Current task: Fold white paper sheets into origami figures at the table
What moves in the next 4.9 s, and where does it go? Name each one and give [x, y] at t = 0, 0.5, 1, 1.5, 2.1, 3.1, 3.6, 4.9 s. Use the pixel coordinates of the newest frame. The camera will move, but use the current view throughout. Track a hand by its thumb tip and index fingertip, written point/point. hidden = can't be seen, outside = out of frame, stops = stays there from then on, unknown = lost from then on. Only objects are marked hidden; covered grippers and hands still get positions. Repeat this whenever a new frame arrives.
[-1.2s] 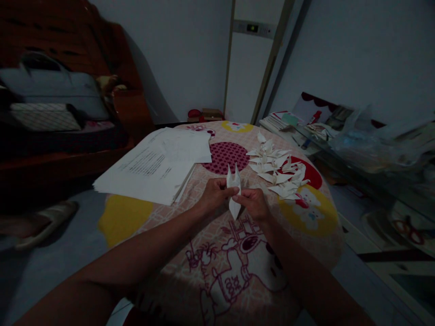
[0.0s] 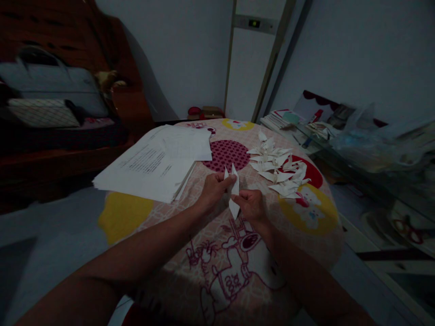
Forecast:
folded white paper origami figure: [235, 191] [233, 195] [235, 197] [234, 197] [232, 200] [235, 197] [237, 195] [238, 190]
left hand: [239, 178]/[234, 187] [237, 179]/[234, 187] [235, 181]/[233, 189] [234, 179]/[233, 187] [233, 170]/[230, 184] [221, 159]/[225, 172] [238, 177]/[233, 192] [241, 184]/[231, 189]
right hand: [232, 195]/[243, 206] [232, 192]/[240, 204] [234, 194]/[246, 205] [232, 196]/[244, 206] [230, 198]/[233, 206] [233, 197]/[239, 206] [236, 193]/[234, 199] [241, 188]/[239, 187]

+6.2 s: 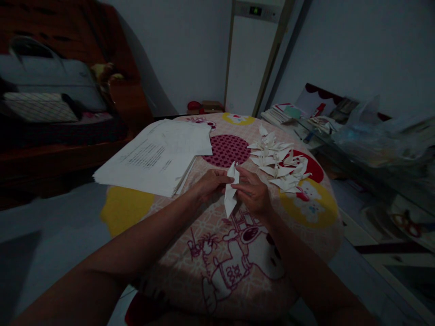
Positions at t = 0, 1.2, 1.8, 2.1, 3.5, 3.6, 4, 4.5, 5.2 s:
right hand: [237, 190]/[229, 188] [236, 189]/[229, 188] [236, 186]/[237, 191] [236, 187]/[238, 193] [239, 184]/[241, 186] [238, 186]/[242, 185] [238, 184]/[241, 192] stops

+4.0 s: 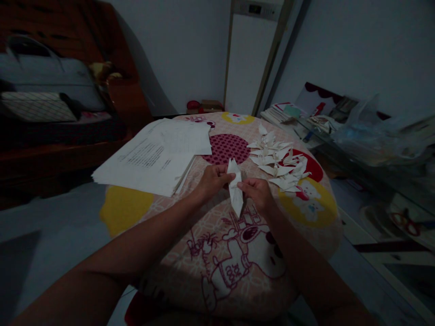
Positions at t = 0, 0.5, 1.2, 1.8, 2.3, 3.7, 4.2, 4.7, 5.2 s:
folded white paper origami figure: [235, 187] [236, 187] [236, 187] [239, 186] [238, 184] [242, 185] [242, 193] [240, 180] [239, 186]
left hand: [238, 176]/[234, 180] [243, 183]/[238, 180] [240, 185]/[237, 180] [240, 186]/[240, 178] [239, 182]/[233, 170] [241, 181]/[239, 173] [242, 185]/[242, 186] [243, 183]/[233, 184] [241, 184]/[233, 182]
right hand: [237, 183]/[240, 191] [239, 184]/[242, 191] [238, 183]/[239, 191] [241, 181]/[244, 190] [240, 180]/[243, 191] [244, 180]/[244, 182] [242, 179]/[242, 187] [242, 180]/[243, 184] [241, 184]/[242, 183]

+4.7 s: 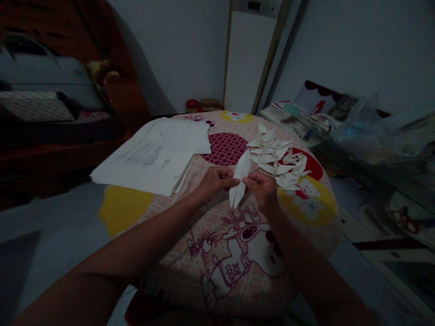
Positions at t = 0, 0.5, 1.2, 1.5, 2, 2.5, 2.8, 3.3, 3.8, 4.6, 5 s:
folded white paper origami figure: [240, 179] [239, 185] [238, 190] [237, 192] [237, 196] [237, 197] [237, 195] [237, 190] [232, 184] [233, 180] [235, 178]
left hand: [242, 182]/[233, 183] [240, 183]/[233, 181] [238, 175]/[236, 178] [242, 180]/[235, 182] [242, 182]/[235, 185] [244, 183]/[234, 188] [242, 183]/[235, 189] [236, 185]/[238, 187] [232, 179]/[231, 179] stops
right hand: [242, 179]/[243, 183] [240, 183]/[242, 182] [247, 184]/[242, 184] [246, 183]/[241, 184] [241, 183]/[243, 188] [241, 183]/[244, 190] [240, 183]/[243, 189] [239, 182]/[237, 187] [239, 184]/[237, 181] [241, 183]/[234, 184] [241, 184]/[237, 187]

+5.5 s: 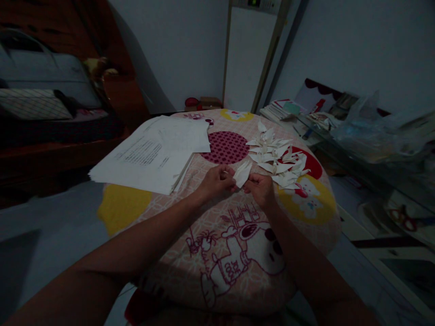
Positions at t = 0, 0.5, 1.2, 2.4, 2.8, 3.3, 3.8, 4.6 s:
left hand: [238, 181]/[234, 175] [237, 179]/[233, 179] [239, 182]/[233, 181] [242, 182]/[232, 181] [241, 179]/[231, 179] [241, 179]/[232, 182] [240, 181]/[237, 185] [241, 181]/[231, 182]
right hand: [242, 182]/[243, 187] [242, 179]/[242, 182] [241, 180]/[244, 187] [243, 181]/[241, 179] [247, 177]/[246, 178] [241, 179]/[244, 185] [242, 179]/[245, 184] [239, 177]/[241, 186]

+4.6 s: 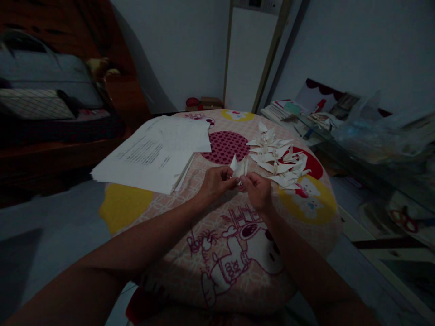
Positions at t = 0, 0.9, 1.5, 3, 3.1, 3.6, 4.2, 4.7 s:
folded white paper origami figure: [239, 168] [246, 171] [243, 171] [242, 170] [241, 170] [240, 175] [243, 175] [243, 178]
left hand: [241, 181]/[232, 182] [243, 177]/[237, 178] [242, 180]/[232, 182] [242, 179]/[233, 185] [241, 181]/[231, 186] [237, 180]/[230, 185] [239, 182]/[237, 176] [235, 165]/[235, 181]
right hand: [240, 177]/[242, 186] [242, 180]/[246, 186] [239, 180]/[242, 184] [238, 181]/[243, 193] [238, 182]/[244, 195] [240, 184]/[248, 195] [242, 183]/[243, 190] [247, 180]/[249, 191]

